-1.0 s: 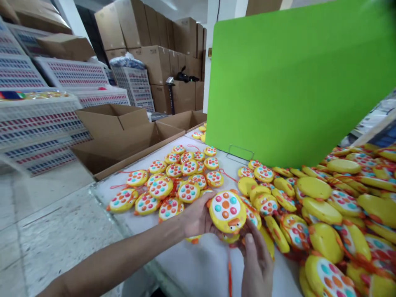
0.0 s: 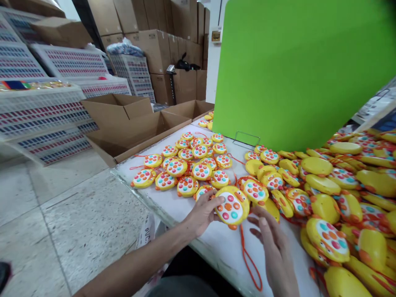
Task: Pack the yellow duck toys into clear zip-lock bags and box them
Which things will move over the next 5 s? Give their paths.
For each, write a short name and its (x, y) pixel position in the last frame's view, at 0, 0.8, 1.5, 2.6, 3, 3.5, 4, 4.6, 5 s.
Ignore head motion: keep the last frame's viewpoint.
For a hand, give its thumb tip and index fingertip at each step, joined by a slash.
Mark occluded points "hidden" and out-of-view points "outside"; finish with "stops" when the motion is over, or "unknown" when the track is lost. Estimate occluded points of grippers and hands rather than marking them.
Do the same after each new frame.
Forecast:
yellow duck toy: (232, 206) (232, 217) (227, 214) (221, 148) stops
yellow duck toy: (254, 191) (254, 191) (254, 191) (255, 188) (242, 197) (239, 208) (235, 211) (224, 176) (224, 176)
yellow duck toy: (238, 195) (238, 195) (238, 195) (238, 195) (238, 195) (238, 195) (238, 195) (238, 195) (241, 212)
left hand: (228, 198)/(228, 197) (236, 230)/(231, 203) (226, 205)/(225, 204) (232, 183)/(233, 186) (244, 191)/(240, 185) (238, 210)/(238, 195) (237, 223)/(234, 199) (239, 194)/(239, 185) (238, 204)/(242, 201)
right hand: (259, 218)/(254, 207) (242, 216)/(239, 209) (231, 225)/(240, 207) (260, 196)/(265, 190) (251, 207)/(249, 200) (246, 212)/(249, 203) (244, 214)/(243, 210) (243, 214)/(249, 204) (242, 210)/(246, 203)

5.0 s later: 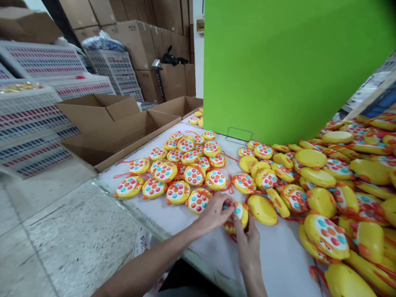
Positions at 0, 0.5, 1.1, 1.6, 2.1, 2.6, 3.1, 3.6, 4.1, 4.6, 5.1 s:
yellow duck toy: (236, 217) (230, 235) (226, 221) (226, 219) (224, 232) (224, 222) (210, 167) stops
yellow duck toy: (278, 202) (278, 202) (278, 202) (278, 202) (278, 202) (278, 202) (277, 200) (239, 215) (237, 224) (236, 229) (228, 226)
left hand: (233, 209)/(236, 205) (235, 226)/(238, 222) (233, 228)/(225, 208) (224, 215)/(224, 208) (227, 221)/(225, 215) (229, 238)/(224, 207) (226, 206)/(229, 208) (234, 213)/(234, 204) (238, 234)/(234, 211) (235, 236)/(242, 212) (231, 224)/(230, 213)
right hand: (237, 216)/(241, 206) (239, 232)/(238, 215) (245, 221)/(243, 210) (240, 225)/(241, 212) (234, 228)/(237, 211) (234, 227)/(235, 212) (261, 217)/(261, 202) (253, 226)/(252, 215) (247, 226)/(246, 217) (236, 224)/(243, 213) (234, 231)/(243, 211)

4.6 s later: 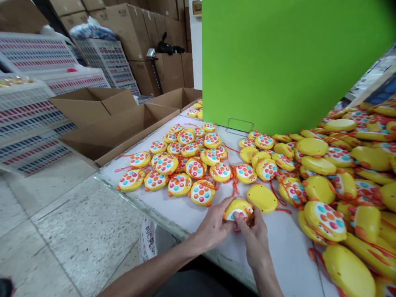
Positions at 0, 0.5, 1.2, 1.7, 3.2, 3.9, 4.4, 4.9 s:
yellow duck toy: (239, 214) (231, 212) (211, 165) (188, 165) stops
yellow duck toy: (262, 198) (262, 198) (262, 197) (249, 207) (224, 190) (206, 158) stops
yellow duck toy: (267, 169) (267, 169) (267, 169) (267, 169) (267, 169) (257, 180) (238, 201) (236, 210)
left hand: (237, 222)/(244, 199) (234, 210)/(232, 201) (210, 167)/(212, 168) (238, 202)/(241, 202) (227, 192)/(221, 183) (248, 207)/(241, 186) (236, 201)/(236, 190) (239, 225)/(235, 197)
right hand: (238, 211)/(244, 200) (236, 217)/(244, 198) (252, 206)/(269, 192) (260, 205)/(250, 206) (245, 210)/(244, 202) (259, 184)/(264, 171) (264, 210)/(259, 203) (246, 212)/(242, 204)

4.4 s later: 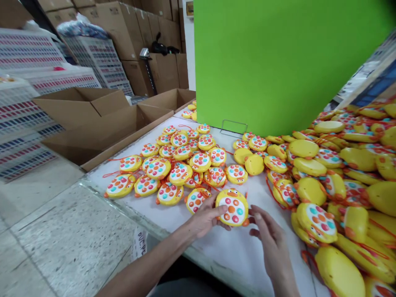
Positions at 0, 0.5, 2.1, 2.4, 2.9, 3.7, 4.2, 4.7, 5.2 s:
yellow duck toy: (232, 207) (230, 216) (207, 168) stops
yellow duck toy: (236, 174) (236, 174) (244, 184) (247, 215) (232, 205) (222, 182) (208, 155) stops
yellow duck toy: (254, 164) (254, 164) (254, 164) (254, 164) (254, 164) (254, 164) (253, 161) (241, 196) (234, 212)
left hand: (230, 206)/(231, 194) (233, 232)/(229, 201) (222, 186)/(222, 184) (241, 205)/(238, 194) (232, 199)/(227, 196) (220, 181)/(219, 178) (223, 184)/(224, 183) (235, 193)/(235, 183) (233, 217)/(230, 204)
right hand: (258, 215)/(253, 207) (240, 217)/(236, 208) (259, 184)/(258, 185) (257, 192)/(255, 195) (248, 208)/(244, 200) (246, 194)/(244, 189) (250, 168)/(258, 160) (243, 206)/(248, 194) (248, 215)/(243, 209)

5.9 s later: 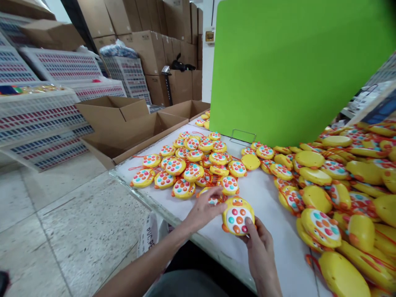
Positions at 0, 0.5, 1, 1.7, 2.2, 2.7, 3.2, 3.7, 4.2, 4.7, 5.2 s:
yellow duck toy: (239, 216) (234, 221) (212, 152) (208, 146) (208, 146) (208, 146) (208, 146) (208, 146) hidden hidden hidden
yellow duck toy: (251, 162) (251, 162) (251, 162) (243, 160) (242, 169) (241, 182) (236, 185) (229, 164) (229, 131) hidden hidden
left hand: (227, 208)/(226, 193) (237, 234)/(232, 206) (210, 150)/(209, 152) (229, 176)/(229, 178) (236, 170)/(235, 173) (238, 178)/(236, 174) (235, 176)/(232, 175) (230, 164)/(226, 160) (247, 141)/(245, 142) (245, 142)/(243, 144) (249, 147)/(245, 148)
right hand: (248, 218)/(243, 214) (245, 228)/(240, 219) (255, 201)/(260, 191) (247, 167)/(243, 154) unknown

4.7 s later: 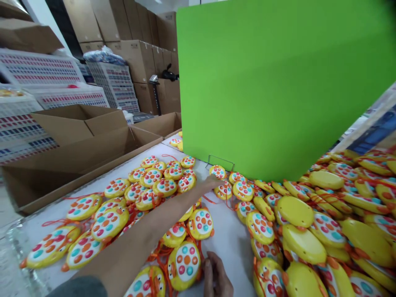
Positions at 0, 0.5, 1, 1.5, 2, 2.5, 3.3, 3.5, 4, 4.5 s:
yellow duck toy: (223, 191) (213, 212) (206, 274) (197, 283) (191, 284) (193, 270) (180, 188) stops
yellow duck toy: (243, 191) (243, 191) (243, 191) (243, 191) (243, 191) (243, 191) (225, 196) (221, 197) (178, 245) (175, 271)
left hand: (222, 178)/(220, 178) (212, 212)/(211, 205) (207, 269)/(211, 261) (199, 268)/(199, 263) (196, 270)/(201, 260) (191, 278)/(196, 239) (177, 222)/(180, 220) (184, 230)/(188, 230) (186, 249)/(193, 229) (182, 273)/(190, 241)
right hand: (208, 261)/(208, 256) (228, 254)/(231, 238) (218, 280)/(221, 255) (216, 272)/(214, 255) (205, 288)/(213, 256) (202, 279)/(216, 249) (226, 187)/(229, 184) (225, 190)/(227, 191) (205, 257)/(212, 240) (195, 273)/(200, 255)

